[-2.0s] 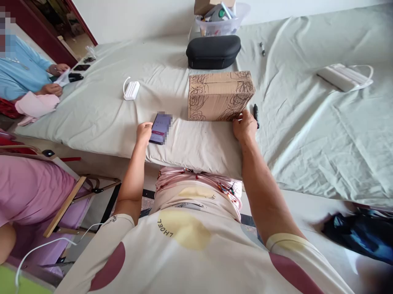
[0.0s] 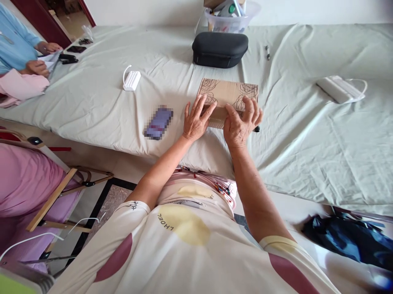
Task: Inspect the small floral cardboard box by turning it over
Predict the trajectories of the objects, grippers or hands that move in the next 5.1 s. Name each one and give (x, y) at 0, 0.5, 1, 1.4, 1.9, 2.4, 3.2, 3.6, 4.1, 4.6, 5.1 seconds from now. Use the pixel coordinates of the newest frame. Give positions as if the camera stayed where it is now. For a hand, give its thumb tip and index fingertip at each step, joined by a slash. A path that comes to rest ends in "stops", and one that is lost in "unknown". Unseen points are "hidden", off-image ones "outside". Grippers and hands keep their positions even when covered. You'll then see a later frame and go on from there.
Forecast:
small floral cardboard box: (227, 103) (217, 101) (217, 99) (216, 98) (212, 94) (221, 94) (224, 96) (224, 97) (223, 99) (219, 92) (218, 104)
left hand: (208, 115)/(215, 102) (215, 119)/(210, 101) (213, 122)/(217, 114) (212, 118)/(209, 112) (200, 115)/(197, 108) (203, 116)/(201, 112) (213, 123)/(194, 99) (213, 128)/(194, 98) unknown
right hand: (224, 115)/(226, 106) (227, 117)/(224, 113) (243, 110)/(239, 107) (248, 110)/(242, 108) (241, 109)/(232, 118) (228, 115)/(230, 120) (211, 130)/(213, 128) (210, 130)/(208, 129) (213, 125)/(215, 126) (247, 111)/(248, 111) (248, 111)/(250, 109)

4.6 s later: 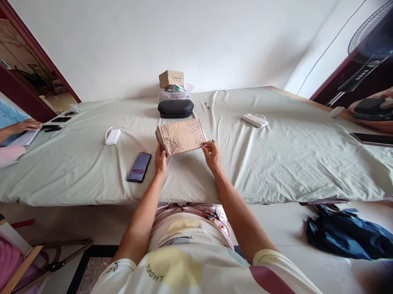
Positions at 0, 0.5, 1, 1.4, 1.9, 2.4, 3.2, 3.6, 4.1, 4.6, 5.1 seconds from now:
left hand: (167, 149)/(162, 142) (157, 150)/(162, 148) (167, 150)/(162, 146) (167, 150)/(160, 148) (177, 156)/(157, 144) (170, 155)/(157, 145) (180, 157)/(176, 146) (180, 156)/(175, 147) (173, 152)/(168, 146) (174, 157)/(171, 151) (173, 158)/(170, 162)
right hand: (203, 145)/(204, 144) (203, 145)/(205, 143) (195, 154)/(198, 150) (196, 154)/(197, 148) (188, 153)/(200, 144) (188, 156)/(189, 157) (181, 160)/(175, 153) (191, 154)/(187, 145) (197, 149)/(197, 145) (198, 149)/(199, 142) (190, 157)/(191, 153)

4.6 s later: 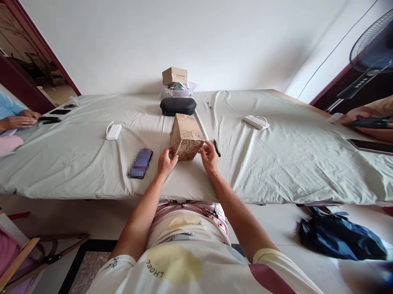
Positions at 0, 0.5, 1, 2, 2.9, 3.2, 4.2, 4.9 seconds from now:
small floral cardboard box: (186, 136) (182, 136) (180, 132) (185, 135) (183, 141) (184, 142) (181, 138) (186, 134)
left hand: (176, 155)/(173, 149) (174, 156)/(172, 159) (175, 155)/(173, 159) (178, 153)/(168, 145) (171, 149)/(166, 144) (169, 149)/(168, 142) (166, 147)/(165, 143) (171, 148)/(169, 147)
right hand: (200, 147)/(201, 141) (192, 155)/(193, 152) (193, 152)/(194, 147) (203, 147)/(200, 146) (195, 150)/(196, 145) (196, 149)/(196, 146) (195, 149)/(196, 145) (190, 152)/(196, 140)

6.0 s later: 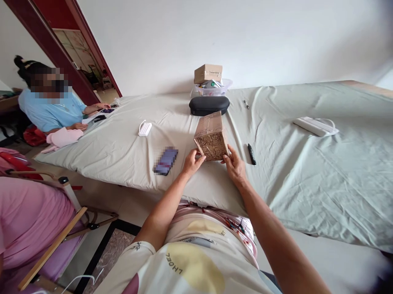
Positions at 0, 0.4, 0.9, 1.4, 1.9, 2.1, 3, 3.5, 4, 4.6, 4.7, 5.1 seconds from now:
small floral cardboard box: (211, 136) (212, 137) (216, 139) (218, 143) (215, 142) (217, 142) (211, 141) (213, 138) (215, 145) (214, 141) (215, 141) (216, 144)
left hand: (204, 157)/(202, 153) (203, 156)/(202, 155) (208, 158)/(189, 139) (202, 156)/(198, 150) (201, 155)/(198, 155) (206, 158)/(200, 155) (205, 160)/(196, 155) (203, 158)/(195, 153) (201, 153)/(192, 147) (214, 162)/(209, 150) (212, 160)/(208, 150) (199, 155)/(202, 150)
right hand: (223, 155)/(225, 146) (224, 157)/(226, 148) (232, 155)/(231, 149) (230, 154)/(234, 147) (218, 158)/(230, 145) (215, 158)/(231, 144) (212, 160)/(226, 145) (217, 157)/(226, 146) (214, 161)/(219, 159) (209, 164)/(207, 154) (210, 163)/(207, 153) (231, 154)/(230, 146)

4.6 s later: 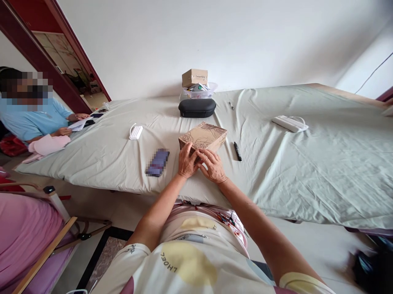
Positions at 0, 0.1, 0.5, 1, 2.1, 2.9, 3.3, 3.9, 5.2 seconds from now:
left hand: (203, 160)/(198, 149) (201, 158)/(198, 149) (189, 154)/(192, 149) (185, 153)/(182, 142) (186, 153)/(185, 146) (201, 155)/(202, 144) (224, 160)/(229, 148) (191, 149)/(184, 139) (185, 149)/(181, 144)
right hand: (199, 162)/(197, 152) (199, 161)/(197, 152) (219, 151)/(217, 144) (222, 153)/(227, 142) (231, 151)/(233, 146) (231, 147)/(230, 145) (232, 147)/(231, 145) (229, 147)/(230, 141) (224, 150)/(229, 144)

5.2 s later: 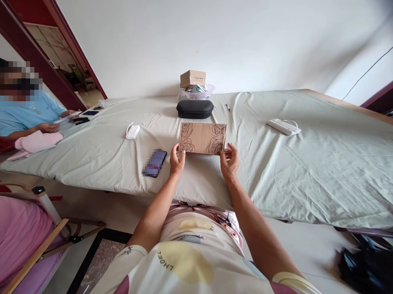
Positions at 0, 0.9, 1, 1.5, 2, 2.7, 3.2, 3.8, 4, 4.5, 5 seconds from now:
left hand: (182, 149)/(179, 144) (188, 156)/(190, 143) (189, 155)/(191, 143) (195, 154)/(190, 143) (199, 157)/(194, 146) (188, 152)/(187, 145) (190, 155)/(189, 154) (190, 155)/(189, 155) (190, 156)/(189, 155) (190, 158)/(188, 161) (188, 156)/(186, 160)
right hand: (222, 151)/(226, 145) (210, 155)/(208, 145) (209, 155)/(207, 145) (212, 155)/(212, 148) (214, 154)/(211, 148) (215, 151)/(217, 148) (217, 151)/(224, 143) (208, 158)/(211, 161) (209, 158)/(211, 161) (211, 158)/(212, 160) (207, 158)/(210, 159)

